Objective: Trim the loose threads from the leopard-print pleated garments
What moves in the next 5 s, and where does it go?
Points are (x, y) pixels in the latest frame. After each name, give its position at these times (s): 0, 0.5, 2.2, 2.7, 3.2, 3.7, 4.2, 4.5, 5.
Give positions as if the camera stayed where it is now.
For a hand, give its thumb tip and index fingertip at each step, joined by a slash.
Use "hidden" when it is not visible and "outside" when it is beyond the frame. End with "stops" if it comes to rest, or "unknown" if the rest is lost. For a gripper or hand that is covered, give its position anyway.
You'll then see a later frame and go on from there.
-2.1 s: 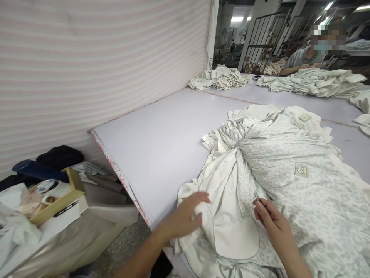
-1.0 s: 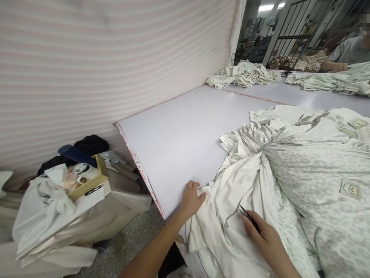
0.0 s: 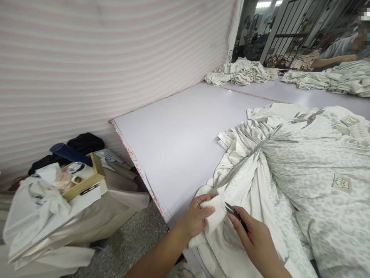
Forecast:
black thread snips: (234, 213) (236, 214) hidden hidden (247, 232) (234, 221) (270, 212) (287, 215) (277, 213)
tied bundle of leopard-print garments: (295, 189) (296, 188) (299, 188) (293, 184) (297, 191) (295, 193) (298, 195) (300, 192) (303, 191)
left hand: (217, 208)/(216, 201) (219, 211)/(218, 204) (236, 220)/(251, 214) (210, 196)/(212, 191) (203, 210)/(210, 206) (211, 220)/(219, 214) (238, 229)/(237, 233) outside (216, 235)/(216, 228)
right hand: (230, 214)/(229, 214) (231, 215)/(230, 218) outside/(360, 150) unknown

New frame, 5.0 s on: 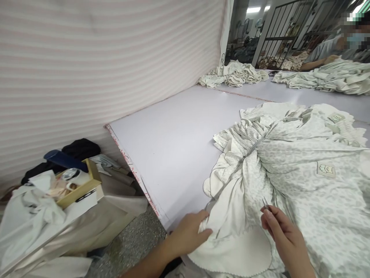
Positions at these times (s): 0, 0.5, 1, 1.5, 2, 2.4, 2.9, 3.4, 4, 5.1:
black thread snips: (267, 207) (251, 212) (241, 220) (231, 217) (231, 215) (231, 215) (233, 216) (239, 217) (290, 236) outside
tied bundle of leopard-print garments: (289, 184) (290, 183) (289, 183) (290, 182) (288, 181) (288, 181) (287, 180) (290, 182) (294, 188) (307, 188)
left hand: (209, 232)/(210, 226) outside (221, 207)/(224, 213) (220, 208)/(222, 214) (219, 206)/(226, 203) (219, 206)/(225, 205) (216, 209)/(223, 205) (214, 204)/(216, 204) (210, 210)/(205, 213) (246, 219)/(256, 208)
right hand: (265, 210)/(261, 214) (244, 211)/(245, 214) (236, 217)/(234, 218) (230, 218)/(232, 222) (230, 217)/(233, 224) (230, 216)/(233, 224) (230, 217)/(232, 222) (238, 216)/(239, 220) (287, 239)/(283, 231) outside

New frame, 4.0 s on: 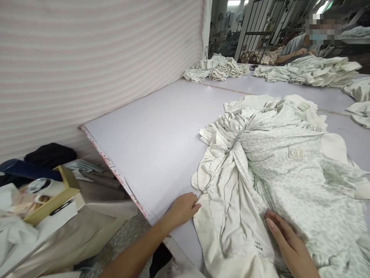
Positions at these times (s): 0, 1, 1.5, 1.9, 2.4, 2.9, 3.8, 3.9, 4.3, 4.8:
black thread snips: (269, 217) outside (349, 162) (296, 182) (218, 210) (219, 210) (261, 196) (256, 198) (236, 203) (232, 205)
tied bundle of leopard-print garments: (272, 174) (282, 172) (267, 175) (270, 169) (268, 172) (269, 172) (272, 176) (273, 175) (276, 172) (274, 171)
left hand: (199, 204)/(193, 207) (232, 207)/(240, 196) (216, 201)/(225, 194) (196, 200)/(192, 189) (201, 207)/(199, 202) (203, 210)/(202, 205) (206, 205)/(209, 196) unknown
right hand: (267, 220)/(264, 213) (368, 130)/outside (345, 157)/(351, 158) unknown

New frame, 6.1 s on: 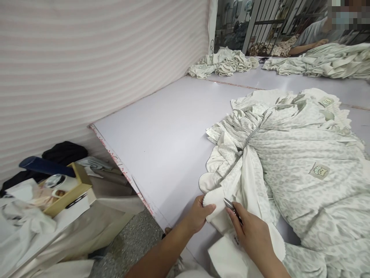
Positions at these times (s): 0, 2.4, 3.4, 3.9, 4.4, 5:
black thread snips: (232, 208) (298, 219) hidden hidden (297, 253) (311, 269)
tied bundle of leopard-print garments: (286, 171) (297, 172) (300, 176) stops
left hand: (218, 205)/(221, 201) (235, 230)/(231, 229) (228, 247)/(227, 253) (230, 244)/(232, 250) unknown
right hand: (229, 210)/(229, 208) (285, 219)/(281, 210) unknown

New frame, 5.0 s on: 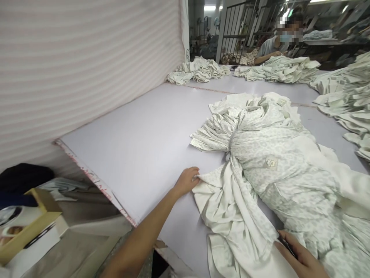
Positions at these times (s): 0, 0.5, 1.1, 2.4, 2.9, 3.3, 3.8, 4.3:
black thread snips: (286, 245) (262, 233) (229, 216) (273, 223) (318, 193) (349, 172) (327, 178) outside
tied bundle of leopard-print garments: (266, 166) (267, 166) (267, 164) (267, 166) (278, 160) (276, 163) (281, 170) (280, 161)
left hand: (203, 180)/(202, 177) (212, 202)/(216, 205) (217, 209)/(219, 213) (257, 254)/(270, 256) unknown

